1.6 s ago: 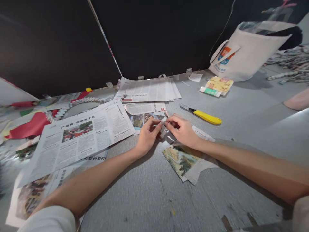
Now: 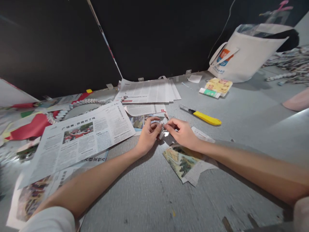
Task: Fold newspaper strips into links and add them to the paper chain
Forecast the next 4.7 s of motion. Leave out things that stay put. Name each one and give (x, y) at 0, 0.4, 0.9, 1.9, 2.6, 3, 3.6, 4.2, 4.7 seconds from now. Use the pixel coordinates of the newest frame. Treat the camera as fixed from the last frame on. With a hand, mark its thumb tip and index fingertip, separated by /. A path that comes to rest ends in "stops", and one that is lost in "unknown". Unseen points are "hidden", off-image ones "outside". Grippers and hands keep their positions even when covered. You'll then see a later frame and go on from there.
left hand: (163, 123)/(161, 122) (163, 123)/(162, 120) (164, 124)/(164, 122) (163, 125)/(154, 130) (164, 126)/(155, 130) (164, 126)/(155, 132) (164, 127)/(156, 132) (163, 130)/(159, 133) (163, 130)/(159, 132)
right hand: (165, 126)/(169, 130) (164, 124)/(168, 132) (164, 126)/(169, 133) (165, 126)/(170, 133) (166, 126)/(171, 134) (167, 126)/(170, 134) (166, 126)/(169, 132) (164, 126)/(166, 124) (164, 126)/(165, 125)

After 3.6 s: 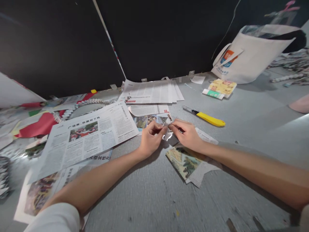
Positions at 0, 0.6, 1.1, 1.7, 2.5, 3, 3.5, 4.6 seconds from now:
left hand: (167, 127)/(160, 132) (166, 130)/(163, 133) (167, 130)/(162, 132) (165, 128)/(162, 130) (166, 127)/(159, 132) (167, 128)/(166, 122) (168, 128)/(164, 122) (167, 125)/(159, 129)
right hand: (170, 126)/(172, 132) (168, 126)/(170, 124) (167, 126)/(169, 125) (167, 126)/(169, 127) (168, 126)/(168, 124) (168, 127)/(168, 130) stops

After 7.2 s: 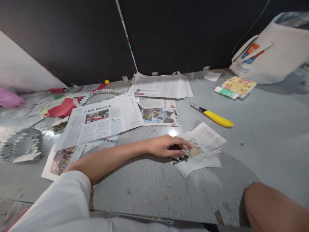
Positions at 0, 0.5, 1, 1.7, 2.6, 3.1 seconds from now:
short folded newspaper link chain: (182, 152) (182, 145) (168, 120) (172, 123) (173, 124) (171, 120)
left hand: (183, 155)/(194, 149) (182, 147)/(190, 139) (170, 119)/(167, 114) (174, 121)/(167, 123) (174, 124)/(170, 125) (171, 119)/(167, 121)

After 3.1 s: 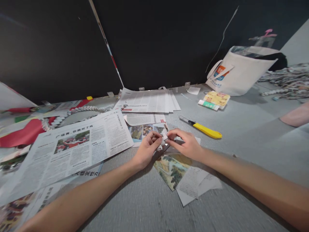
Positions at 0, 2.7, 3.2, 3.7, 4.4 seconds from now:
short folded newspaper link chain: (164, 138) (164, 141) (164, 142) (162, 138) (159, 133)
right hand: (167, 142)/(167, 137) (168, 138)/(166, 132) (168, 138)/(166, 133) (167, 139)/(165, 132) (167, 142)/(164, 134)

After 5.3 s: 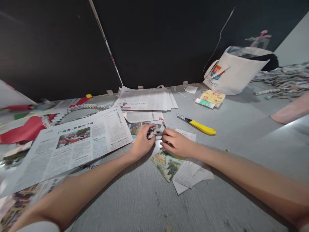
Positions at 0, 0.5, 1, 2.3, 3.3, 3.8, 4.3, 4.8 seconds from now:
newspaper strip with green and yellow landscape picture: (167, 163) (165, 146) (160, 131) (161, 124) (163, 132) (163, 134) (162, 131) (161, 132)
left hand: (154, 135)/(156, 127) (157, 135)/(162, 134) (155, 128)/(153, 128) (153, 126)/(156, 130) (151, 133)/(154, 133) (155, 129)/(158, 130) (158, 131)/(157, 128) (158, 132)/(158, 129)
right hand: (161, 144)/(163, 146) (167, 129)/(171, 135) (167, 126)/(168, 125) (176, 130)/(167, 124) (176, 128)/(171, 127) (175, 130)/(172, 132) (173, 121)/(168, 123) (168, 125)/(172, 133)

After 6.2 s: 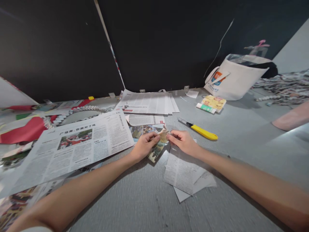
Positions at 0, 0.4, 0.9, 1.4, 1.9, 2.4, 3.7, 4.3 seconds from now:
newspaper strip with green and yellow landscape picture: (159, 146) (159, 145) (158, 146) (162, 138) (163, 137) (166, 134) (162, 135) (163, 137)
left hand: (162, 136)/(161, 142) (161, 135)/(159, 142) (160, 136)/(162, 139) (161, 134)/(160, 141) (161, 134)/(161, 142) (162, 136)/(162, 142) (162, 138)/(157, 134) (153, 142)/(156, 139)
right hand: (167, 135)/(173, 144) (167, 136)/(167, 133) (165, 149)/(156, 134) (168, 140)/(162, 123) (167, 142)/(161, 125) (166, 145)/(158, 130) (171, 128)/(170, 132) (175, 133)/(172, 134)

